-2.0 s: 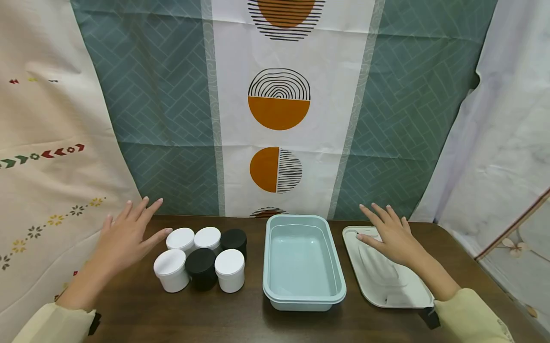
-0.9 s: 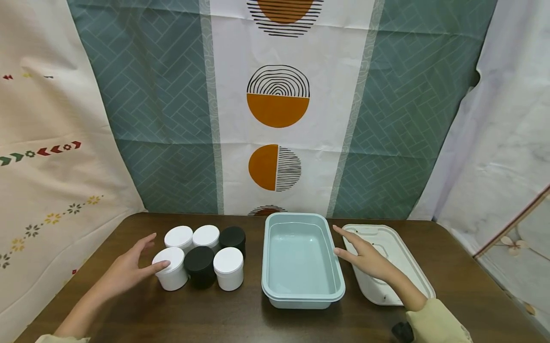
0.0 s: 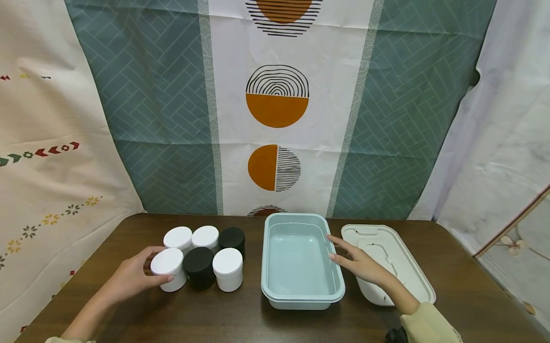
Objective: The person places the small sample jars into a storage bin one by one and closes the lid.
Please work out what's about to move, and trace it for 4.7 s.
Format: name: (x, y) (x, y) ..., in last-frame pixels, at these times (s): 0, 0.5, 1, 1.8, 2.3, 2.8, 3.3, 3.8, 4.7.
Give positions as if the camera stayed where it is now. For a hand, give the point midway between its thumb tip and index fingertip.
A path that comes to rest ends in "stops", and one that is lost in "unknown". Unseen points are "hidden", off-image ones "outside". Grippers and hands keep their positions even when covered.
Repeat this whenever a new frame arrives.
white plastic jar: (168, 268) (162, 259) (170, 236) (242, 234) (287, 250) (310, 268) (317, 278) stops
left hand: (165, 267) (159, 254) (165, 231) (238, 230) (286, 248) (308, 267) (316, 278) (313, 278) (233, 232)

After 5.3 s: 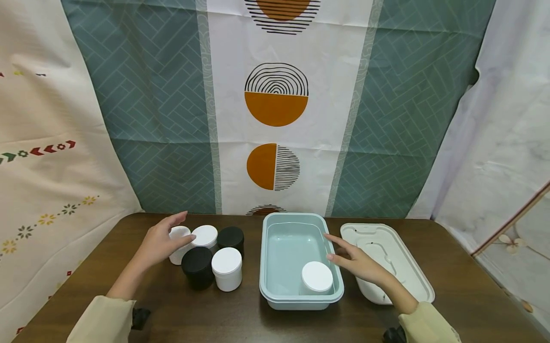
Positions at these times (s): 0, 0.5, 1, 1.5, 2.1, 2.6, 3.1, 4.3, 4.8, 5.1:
white plastic jar: (180, 244) (179, 243) (177, 243) (169, 230) (183, 219) (219, 222) (252, 233) (288, 271) (286, 276) (285, 277)
left hand: (187, 224) (176, 237) (175, 237) (165, 221) (179, 210) (216, 214) (249, 226) (289, 266) (286, 273) (284, 273)

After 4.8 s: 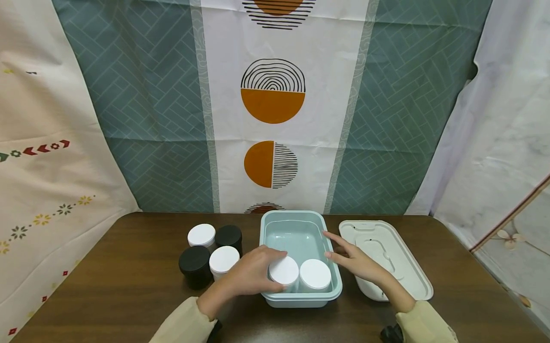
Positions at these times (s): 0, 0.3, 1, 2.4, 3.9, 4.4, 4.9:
black plastic jar: (196, 266) (196, 266) (196, 266) (196, 265) (228, 228) (273, 230) (298, 237)
left hand: (284, 271) (282, 271) (250, 258) (195, 259) (225, 221) (271, 222) (299, 230)

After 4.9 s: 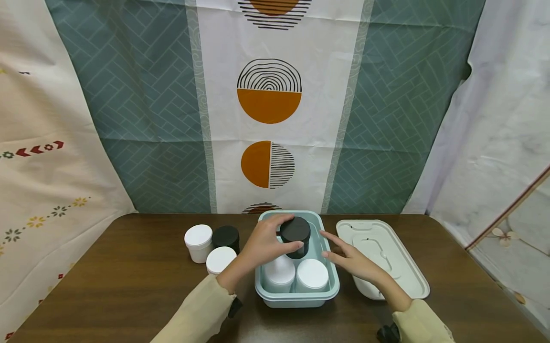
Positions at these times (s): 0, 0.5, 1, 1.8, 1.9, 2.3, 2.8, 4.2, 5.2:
black plastic jar: (295, 236) (304, 242) (303, 248) stops
white plastic jar: (199, 242) (199, 242) (199, 242) (199, 242) (199, 242) (199, 242) (199, 242) (197, 242) (197, 219)
left hand: (296, 230) (305, 235) (304, 242) (303, 244) (301, 242) (273, 229) (223, 223) (194, 234) (193, 211)

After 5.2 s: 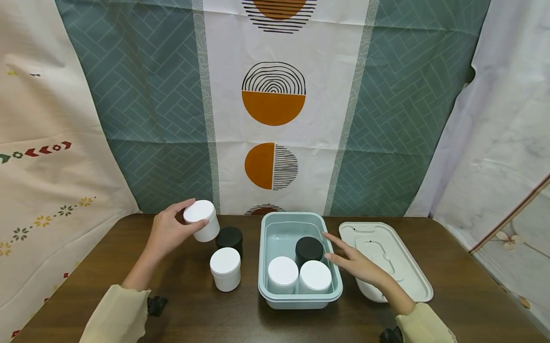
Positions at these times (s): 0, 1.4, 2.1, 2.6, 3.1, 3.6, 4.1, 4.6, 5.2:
white plastic jar: (202, 219) (281, 234) (280, 243) (282, 248) stops
left hand: (197, 211) (279, 228) (280, 240) (282, 244) (278, 240) (243, 235) (226, 246) (223, 260) (223, 262)

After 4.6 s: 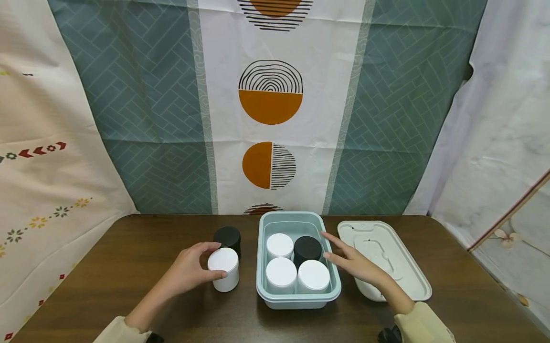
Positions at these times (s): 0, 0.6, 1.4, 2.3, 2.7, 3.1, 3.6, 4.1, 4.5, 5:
white plastic jar: (223, 269) (224, 269) (237, 233) (291, 212) (299, 222) (300, 228) stops
left hand: (221, 260) (221, 263) (234, 228) (289, 208) (299, 220) (298, 228) (298, 227) (285, 217) (252, 219) (229, 231)

